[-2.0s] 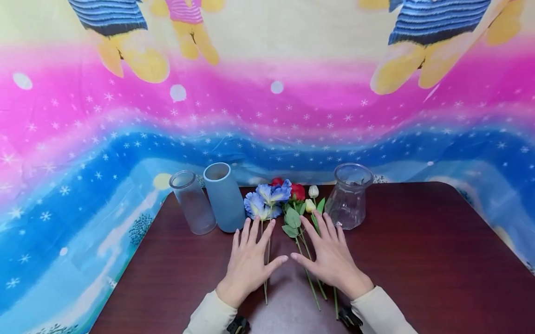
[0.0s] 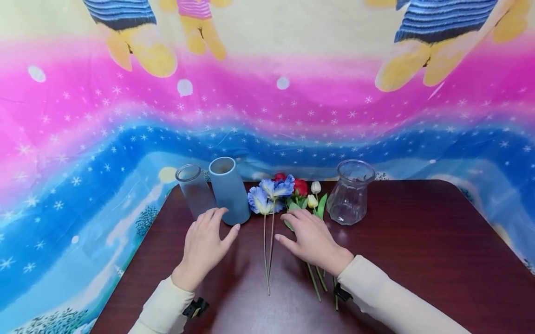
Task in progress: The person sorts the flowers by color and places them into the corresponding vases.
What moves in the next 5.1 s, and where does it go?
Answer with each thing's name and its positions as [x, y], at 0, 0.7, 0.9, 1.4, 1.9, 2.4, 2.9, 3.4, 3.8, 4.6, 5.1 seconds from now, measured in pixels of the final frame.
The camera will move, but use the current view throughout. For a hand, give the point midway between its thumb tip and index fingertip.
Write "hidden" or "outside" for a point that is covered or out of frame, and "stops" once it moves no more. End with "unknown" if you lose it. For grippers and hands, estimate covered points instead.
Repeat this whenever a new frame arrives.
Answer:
tall frosted glass vase: [197, 195] [197, 195] [197, 195] [197, 195] [197, 195] [199, 196] [198, 197] [196, 202] [202, 210] [220, 223] [232, 228]
left hand: [235, 219] [212, 205] [203, 199] [183, 184] [179, 178] [179, 181] [174, 182] [169, 189] [171, 196] [189, 206] [202, 212]
right hand: [281, 228] [274, 224] [273, 221] [268, 219] [264, 216] [264, 217] [267, 216] [271, 216] [276, 219] [287, 226] [290, 230]

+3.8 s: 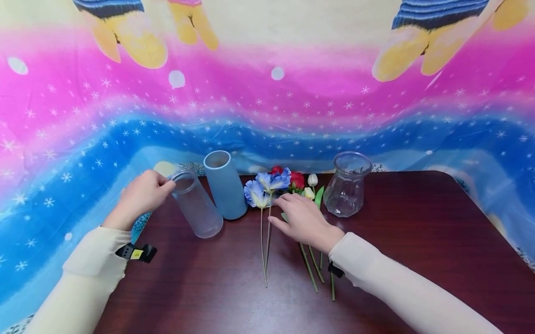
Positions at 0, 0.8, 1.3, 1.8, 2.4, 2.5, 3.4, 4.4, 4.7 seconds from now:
tall frosted glass vase: [196, 205] [215, 217] [227, 222] [232, 224] stops
left hand: [165, 191] [183, 201] [197, 206] [204, 209] [208, 209] stops
right hand: [273, 213] [284, 219] [287, 223] [286, 225] [286, 226] [285, 226] [276, 225] [271, 227] [272, 228]

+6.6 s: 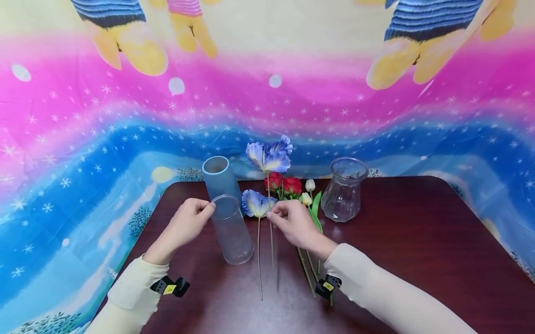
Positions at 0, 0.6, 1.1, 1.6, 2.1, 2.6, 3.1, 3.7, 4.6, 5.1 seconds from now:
blue artificial flower: [268, 161] [268, 140] [267, 112] [268, 91] [262, 91] [245, 119] [233, 139] [227, 150] [224, 179] [224, 179]
right hand: [271, 219] [269, 203] [260, 183] [250, 165] [240, 161] [234, 181] [231, 198] [228, 203] [237, 204] [251, 207]

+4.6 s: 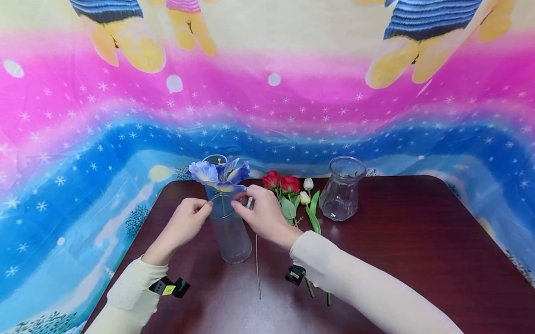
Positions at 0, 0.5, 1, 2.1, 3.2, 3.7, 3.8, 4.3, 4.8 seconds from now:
blue artificial flower: [257, 246] [257, 246] [257, 246] [258, 204] [260, 205] [263, 199] [263, 198] [268, 188] [275, 179]
right hand: [235, 203] [249, 206] [262, 216] [260, 242] [263, 244] [271, 239] [271, 239] [268, 231] [272, 224]

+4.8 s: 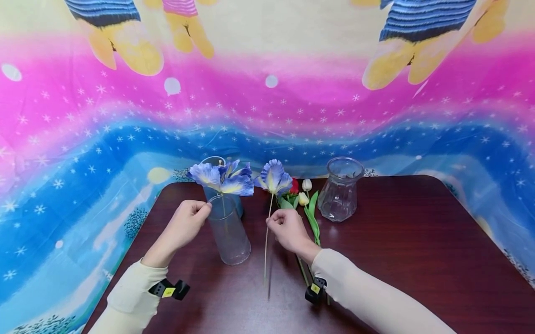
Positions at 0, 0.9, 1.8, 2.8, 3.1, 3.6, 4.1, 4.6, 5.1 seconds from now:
blue artificial flower: [273, 180] [288, 160] [289, 136] [272, 105] [272, 99] [267, 90] [253, 101] [235, 134] [226, 155]
right hand: [271, 225] [282, 210] [280, 193] [259, 173] [255, 167] [247, 157] [238, 164] [230, 185] [227, 201]

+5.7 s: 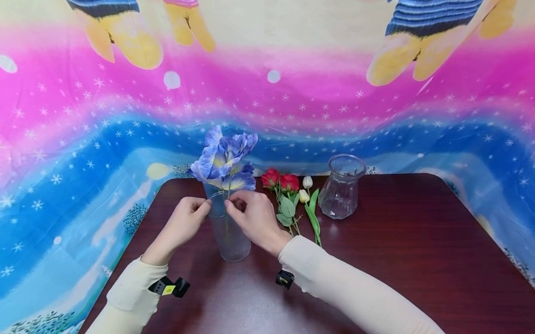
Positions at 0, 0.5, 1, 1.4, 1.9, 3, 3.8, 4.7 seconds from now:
tall frosted glass vase: [229, 228] [231, 235] [231, 237] [231, 236] [231, 236] [231, 242] [232, 243] [223, 243]
blue artificial flower: [221, 180] [221, 180] [221, 180] [221, 180] [221, 180] [221, 180] [221, 180] [209, 170]
blue artificial flower: [227, 154] [222, 205] [225, 209] [225, 209] [225, 209] [225, 209] [225, 209] [216, 210]
left hand: [208, 212] [208, 213] [210, 212] [210, 213] [208, 215] [210, 212] [226, 212] [213, 209]
right hand: [228, 204] [239, 213] [245, 216] [253, 223] [261, 224] [268, 227] [272, 228] [282, 226]

